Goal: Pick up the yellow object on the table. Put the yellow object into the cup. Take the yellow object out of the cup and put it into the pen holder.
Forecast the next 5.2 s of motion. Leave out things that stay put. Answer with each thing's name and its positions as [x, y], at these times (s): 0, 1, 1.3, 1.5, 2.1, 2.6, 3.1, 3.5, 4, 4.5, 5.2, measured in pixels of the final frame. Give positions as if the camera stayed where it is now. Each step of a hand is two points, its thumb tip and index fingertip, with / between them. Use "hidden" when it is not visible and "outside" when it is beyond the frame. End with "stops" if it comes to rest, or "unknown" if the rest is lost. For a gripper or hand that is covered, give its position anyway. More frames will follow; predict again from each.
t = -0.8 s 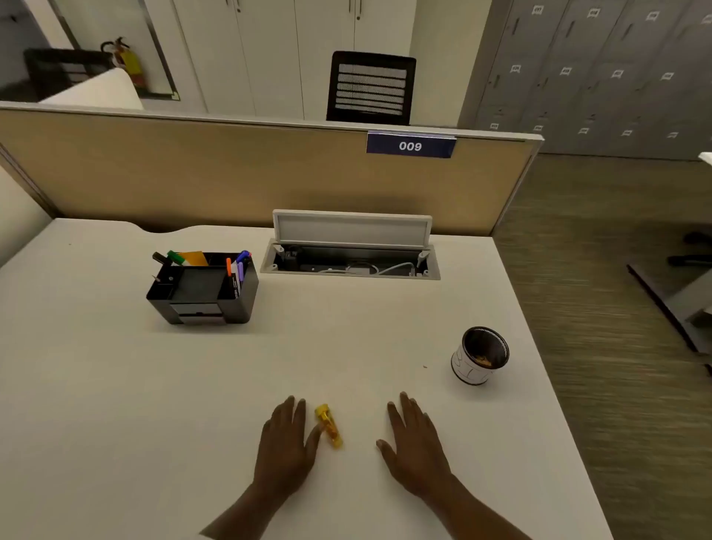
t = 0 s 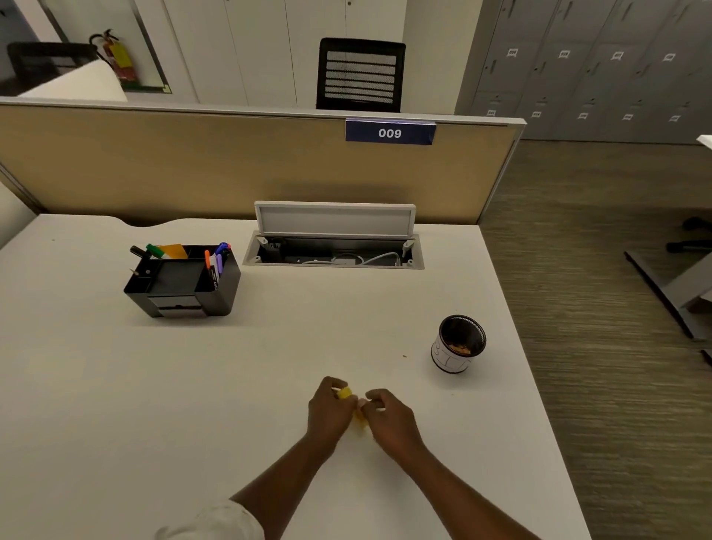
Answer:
yellow pencil sharpener: [353, 404] [474, 331] [477, 328] [476, 326] [475, 322] [485, 316] [487, 325] [487, 328] [479, 321] [445, 325] [349, 318]
left hand: [353, 400]/[350, 390] [472, 329]/[462, 331] [477, 325]/[467, 326] [474, 324]/[465, 325] [474, 318]/[466, 322] [463, 315]/[457, 317] [452, 323]/[447, 326] [451, 320]/[446, 324] [448, 321]/[444, 325] [428, 318]/[430, 318] [334, 308]/[337, 298]
right hand: [362, 401]/[366, 396] [478, 324]/[465, 331] [484, 320]/[474, 332] [481, 320]/[472, 331] [481, 313]/[472, 328] [491, 308]/[486, 321] [480, 326]/[486, 321] [480, 328]/[485, 322] [476, 323]/[480, 315] [462, 331]/[455, 321] [365, 315]/[350, 333]

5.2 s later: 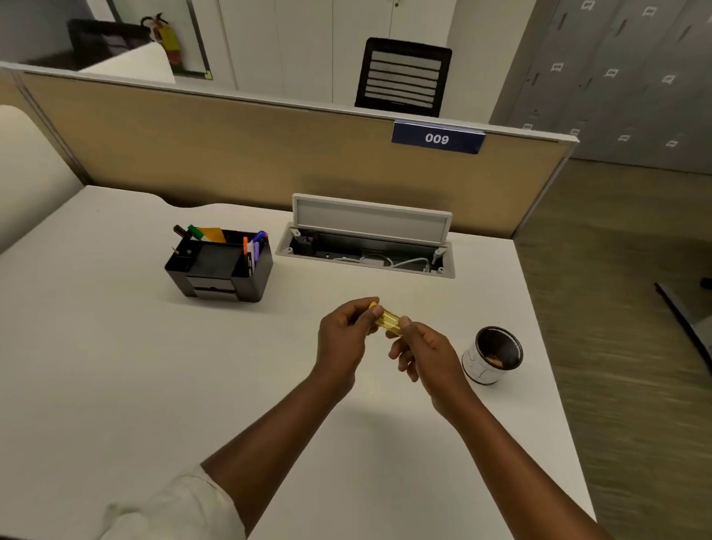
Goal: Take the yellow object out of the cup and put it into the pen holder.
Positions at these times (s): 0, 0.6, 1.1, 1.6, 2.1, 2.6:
yellow pencil sharpener: [388, 320] [336, 313] [296, 293] [221, 271] [213, 263] [217, 269]
left hand: [374, 308]/[378, 298] [320, 293]/[325, 283] [299, 305]/[303, 311] [208, 281]/[207, 272] [191, 264]/[199, 256] [194, 271]/[204, 249]
right hand: [405, 318]/[387, 335] [347, 309]/[322, 330] [307, 299]/[275, 321] [266, 382]/[286, 351] [265, 394]/[285, 357] [266, 396]/[283, 356]

